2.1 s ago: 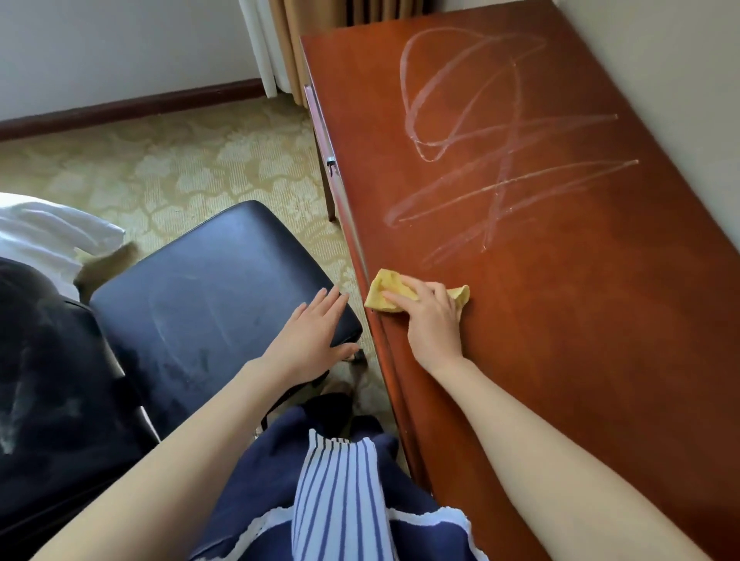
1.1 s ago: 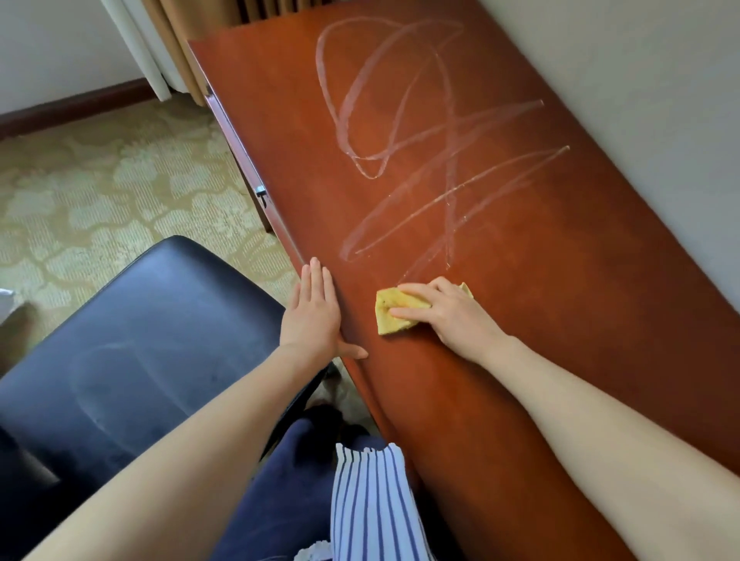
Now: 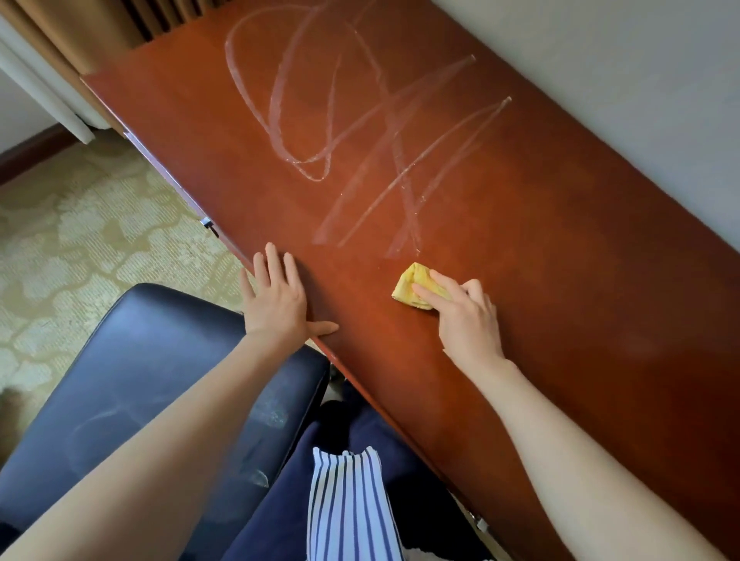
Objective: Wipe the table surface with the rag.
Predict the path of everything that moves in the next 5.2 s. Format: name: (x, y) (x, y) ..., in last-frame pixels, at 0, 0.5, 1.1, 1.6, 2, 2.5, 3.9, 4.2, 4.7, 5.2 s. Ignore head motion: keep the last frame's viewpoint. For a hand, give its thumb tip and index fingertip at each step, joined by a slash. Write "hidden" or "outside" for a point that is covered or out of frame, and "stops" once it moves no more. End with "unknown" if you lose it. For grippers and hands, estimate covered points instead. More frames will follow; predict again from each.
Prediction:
yellow rag: (430, 290) (481, 209) (365, 304) (430, 258) (379, 211) (348, 298) (365, 269) (403, 293) (415, 295) (409, 309)
left hand: (339, 326)/(283, 256) (341, 326)/(280, 249) (337, 325)/(279, 248) (341, 324)/(279, 248) (339, 324)/(278, 248) (324, 323)/(279, 249) (388, 252)/(377, 248) (403, 288)/(436, 277) (323, 252)/(363, 241) (330, 321)/(358, 322)
right hand: (445, 304)/(416, 281) (479, 217)/(472, 188) (374, 319)/(345, 291) (442, 262)/(430, 234) (387, 221)/(369, 190) (365, 307)/(329, 284) (451, 298)/(462, 266) (391, 314)/(416, 257) (519, 297)/(483, 267) (494, 366)/(481, 336)

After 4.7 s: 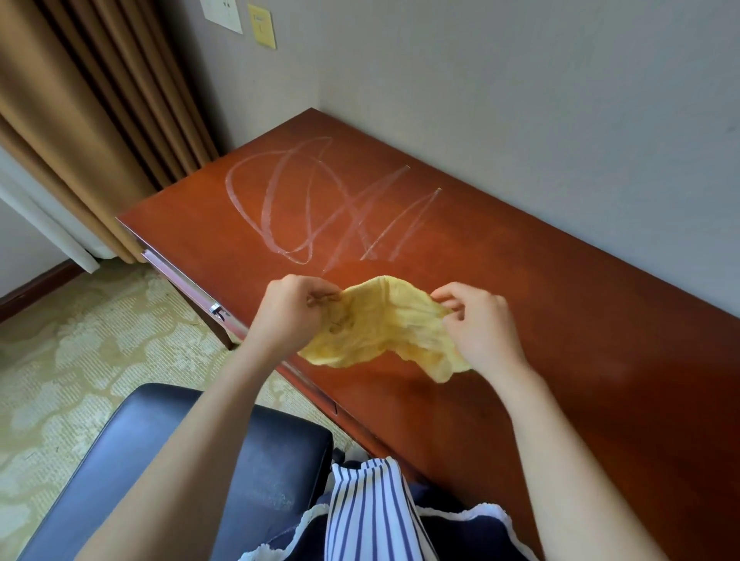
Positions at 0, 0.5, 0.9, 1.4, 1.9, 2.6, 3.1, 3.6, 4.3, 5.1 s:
yellow rag: (385, 324) (388, 347) (385, 353) (379, 351) (345, 349) (343, 353) (368, 324) (487, 274) (468, 270) (376, 248)
left hand: (313, 302)/(341, 291) (325, 367)/(348, 366) (320, 374)/(307, 385) (317, 381)/(313, 383) (313, 388)/(320, 374) (322, 362)/(325, 361) (377, 315)/(375, 316) (456, 278)/(454, 268) (426, 291)/(420, 278) (387, 291)/(365, 262)
right hand: (459, 312)/(430, 295) (466, 384)/(451, 361) (463, 368)/(467, 359) (438, 341)/(446, 341) (342, 351)/(345, 335) (362, 352)/(359, 331) (356, 335)/(372, 302) (507, 265)/(504, 259) (444, 290)/(450, 266) (372, 271)/(358, 253)

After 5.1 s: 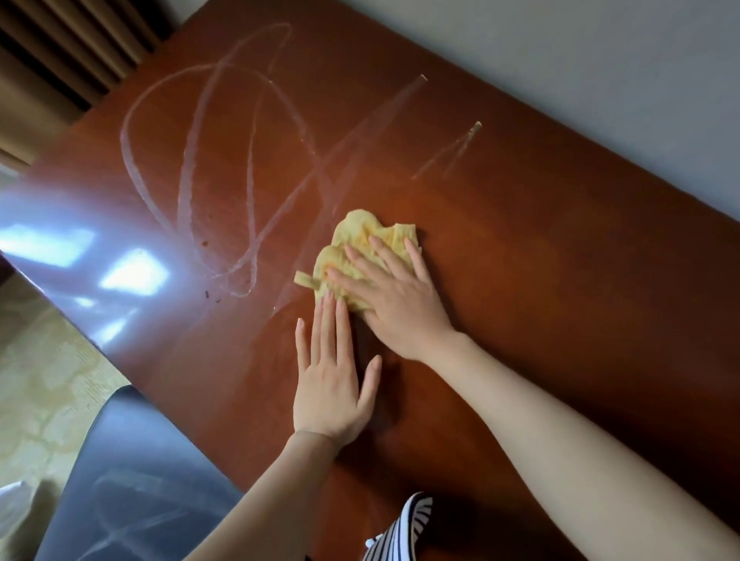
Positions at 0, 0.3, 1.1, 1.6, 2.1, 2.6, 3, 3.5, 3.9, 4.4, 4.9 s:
yellow rag: (361, 259) (428, 298) (405, 166) (464, 262) (493, 156) (417, 275) (519, 325) (657, 229) (551, 137) (451, 168) (578, 183)
left hand: (374, 349)/(337, 296) (371, 349)/(343, 297) (376, 350)/(363, 303) (380, 350)/(365, 302) (378, 349)/(365, 302) (378, 348)/(361, 303) (391, 314)/(364, 279) (435, 262)/(423, 212) (439, 259)/(437, 214) stops
right hand: (353, 304)/(332, 269) (428, 345)/(399, 305) (384, 198)/(375, 161) (447, 302)/(438, 258) (459, 182)/(461, 150) (399, 315)/(388, 271) (493, 363)/(493, 318) (615, 254)/(630, 214) (518, 160)/(523, 124) (437, 192)/(424, 164) (544, 210)/(554, 168)

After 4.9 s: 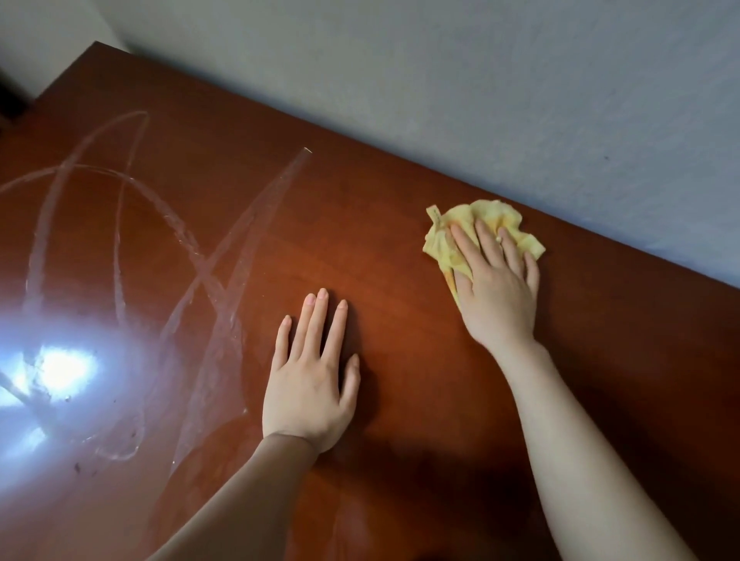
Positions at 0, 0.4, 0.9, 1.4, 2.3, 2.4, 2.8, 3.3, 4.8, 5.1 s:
yellow rag: (481, 238) (409, 175) (398, 259) (552, 279) (422, 315) (440, 335) (582, 290) (446, 232) (396, 221) (361, 276)
left hand: (355, 349)/(343, 300) (356, 349)/(343, 299) (355, 349)/(341, 298) (354, 349)/(342, 300) (355, 348)/(341, 298) (354, 348)/(341, 297) (355, 350)/(341, 298) (353, 348)/(340, 297) (363, 349)/(346, 294) (328, 388)/(323, 336)
right hand: (456, 269)/(455, 226) (391, 200)/(380, 163) (376, 300)/(372, 254) (504, 285)/(524, 259) (391, 348)/(392, 314) (406, 365)/(410, 332) (538, 302)/(556, 274) (413, 257)/(415, 226) (375, 245)/(366, 220) (343, 305)/(329, 278)

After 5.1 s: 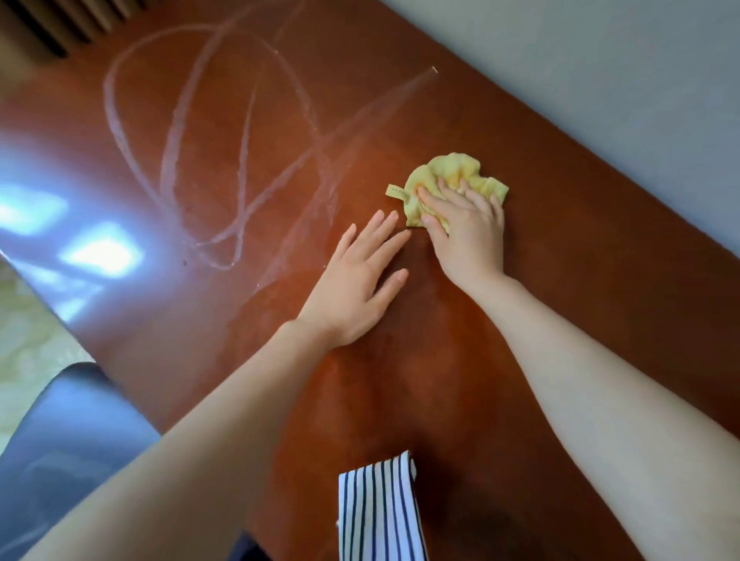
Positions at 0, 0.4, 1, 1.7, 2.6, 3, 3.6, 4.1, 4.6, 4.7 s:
yellow rag: (451, 190) (348, 311) (261, 516) (174, 340) (344, 355) (340, 246) (217, 381) (369, 391) (434, 300) (428, 304)
left hand: (403, 265)/(407, 225) (249, 413)/(226, 351) (212, 482)/(114, 382) (88, 469)/(125, 383) (160, 439)/(123, 377) (158, 438)/(123, 375) (150, 433)/(128, 372) (155, 412)/(128, 399) (223, 379)/(220, 341) (252, 371)/(255, 325)
right hand: (427, 211)/(420, 185) (327, 347)/(314, 317) outside/(230, 553) (165, 376)/(146, 346) (338, 398)/(320, 363) (315, 272)/(316, 241) (204, 425)/(179, 403) (360, 442)/(340, 408) (407, 323)/(400, 294) (399, 328)/(393, 297)

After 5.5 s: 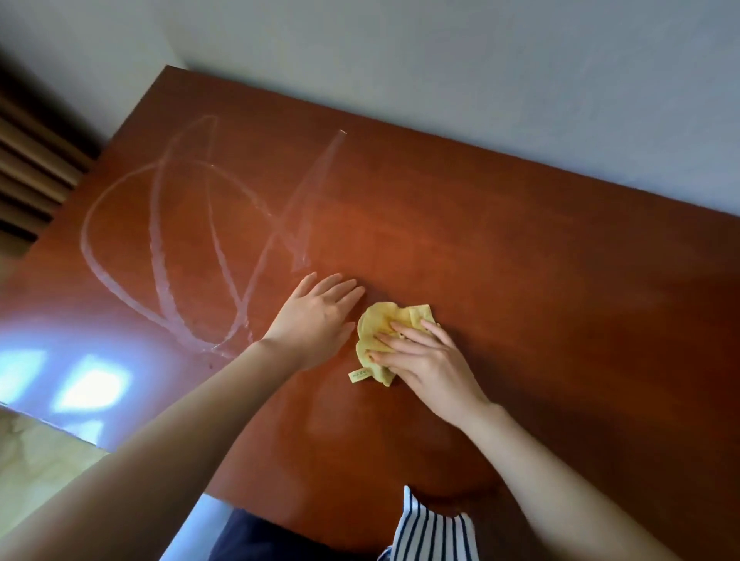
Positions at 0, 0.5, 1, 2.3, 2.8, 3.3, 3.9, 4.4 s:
yellow rag: (392, 338) (357, 220) (280, 302) (338, 126) (318, 225) (262, 325) (181, 406) (352, 492)
left hand: (358, 315)/(364, 274) (248, 273)/(262, 225) (255, 314)/(260, 224) (272, 250)/(274, 170) (272, 249)/(273, 171) (190, 330)/(224, 242) (106, 412)/(160, 325) (140, 416)/(208, 356)
right hand: (391, 367)/(372, 355) (335, 239)/(339, 219) (259, 328)/(254, 308) (326, 141)/(316, 125) (303, 245)/(296, 225) (238, 339)/(245, 312) (160, 420)/(166, 390) (331, 464)/(371, 452)

